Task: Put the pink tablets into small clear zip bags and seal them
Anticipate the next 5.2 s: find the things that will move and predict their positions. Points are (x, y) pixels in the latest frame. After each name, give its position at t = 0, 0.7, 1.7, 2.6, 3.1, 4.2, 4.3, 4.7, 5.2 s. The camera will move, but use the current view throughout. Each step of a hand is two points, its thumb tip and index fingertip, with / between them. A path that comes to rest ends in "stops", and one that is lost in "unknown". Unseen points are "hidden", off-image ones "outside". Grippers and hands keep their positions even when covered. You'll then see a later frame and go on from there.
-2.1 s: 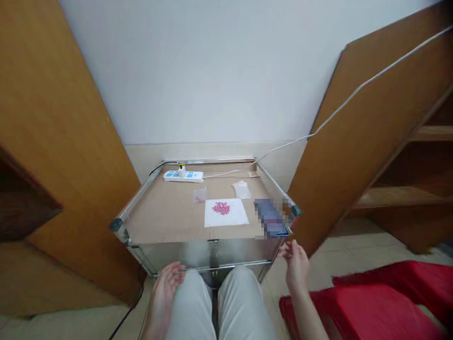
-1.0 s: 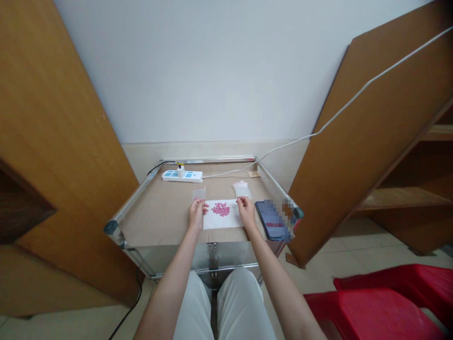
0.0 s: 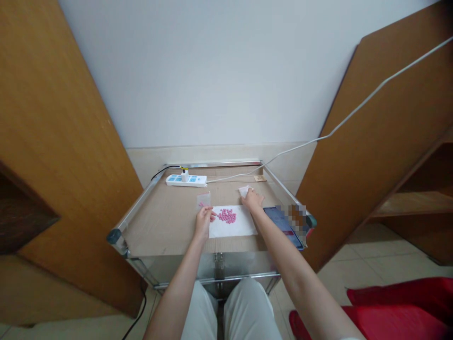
small clear zip bag: (244, 192) (246, 189) (204, 222) (211, 222) (211, 222) (212, 223) (211, 223) (211, 221) (213, 218)
left hand: (212, 210)/(212, 209) (210, 208)/(211, 208) (202, 216)/(203, 209) (214, 218)/(212, 220) (211, 217)/(211, 220) (208, 218)/(209, 221) (208, 218)/(209, 222) (211, 224)/(212, 209) (214, 221)/(215, 211)
right hand: (242, 197)/(249, 191) (243, 186)/(240, 185) (217, 216)/(217, 219) (215, 217)/(214, 220) (214, 218)/(211, 219) (216, 218)/(212, 216) (216, 219)/(210, 217) (214, 218)/(210, 213) (219, 212)/(219, 211)

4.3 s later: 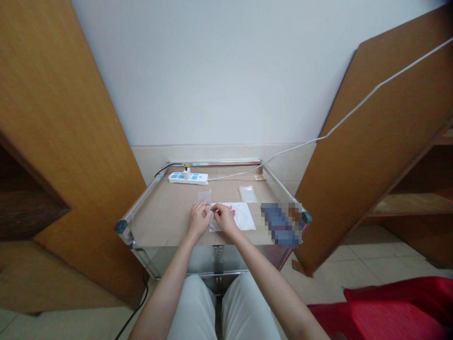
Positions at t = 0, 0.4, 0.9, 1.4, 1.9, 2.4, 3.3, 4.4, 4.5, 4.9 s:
left hand: (208, 212)/(209, 215) (211, 218)/(213, 204) (214, 215)/(215, 206) (215, 217)/(215, 205) stops
right hand: (216, 213)/(210, 211) (214, 212)/(211, 207) (219, 206)/(219, 206) (234, 205)/(231, 205) (234, 206)/(231, 205) (215, 209)/(216, 207) (233, 207)/(232, 207) (215, 213)/(212, 212) (216, 213)/(212, 210) (225, 202)/(222, 202)

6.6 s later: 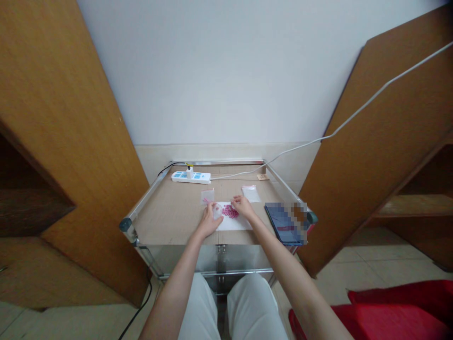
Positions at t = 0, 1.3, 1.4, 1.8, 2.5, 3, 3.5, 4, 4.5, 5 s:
right hand: (233, 201)/(231, 205) (219, 206)/(218, 213) (223, 202)/(219, 209) (239, 202)/(235, 202) (242, 209)/(237, 210) (230, 203)/(227, 203) (219, 211)/(215, 211) (238, 207)/(236, 207) (240, 210)/(239, 209) (239, 210)/(240, 209)

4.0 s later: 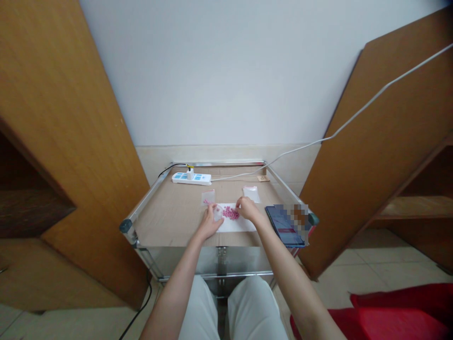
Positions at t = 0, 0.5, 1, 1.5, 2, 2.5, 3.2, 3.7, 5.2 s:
right hand: (238, 208)/(237, 209) (240, 211)/(240, 211) (240, 211)/(241, 211) (239, 212)/(240, 212) (223, 206)/(223, 207) (220, 213)/(217, 214) (227, 206)/(226, 207) (241, 209)/(239, 209) (240, 207)/(238, 207)

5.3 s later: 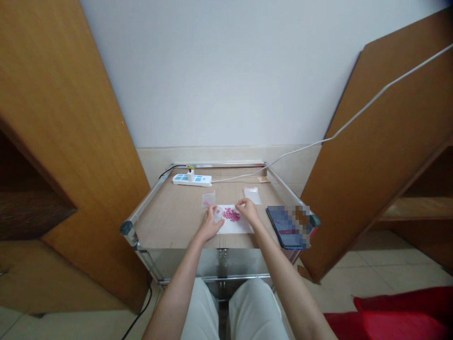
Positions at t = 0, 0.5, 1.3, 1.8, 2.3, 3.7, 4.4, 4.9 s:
left hand: (222, 220)/(217, 208) (221, 221)/(217, 207) (222, 221)/(218, 208) (222, 221)/(218, 208) (220, 217)/(214, 205) (221, 210)/(220, 210) stops
right hand: (238, 206)/(237, 206) (220, 213)/(217, 214) (219, 214)/(216, 215) (220, 210)/(217, 211) (220, 214)/(221, 212) (233, 204)/(230, 207) (230, 208)/(229, 211) (229, 208)/(228, 212)

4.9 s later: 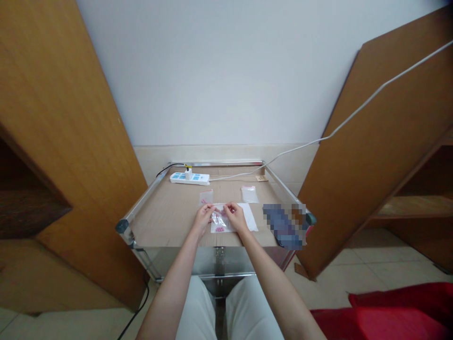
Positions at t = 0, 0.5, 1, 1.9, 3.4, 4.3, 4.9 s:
small clear zip bag: (220, 219) (220, 222) (220, 224) (219, 222) (219, 220) (222, 211) (222, 210)
left hand: (215, 207)/(214, 210) (219, 210)/(219, 211) (219, 211)/(220, 211) (218, 210)/(218, 211) (212, 206)/(212, 207) (222, 217)/(214, 208) (224, 220)/(218, 205)

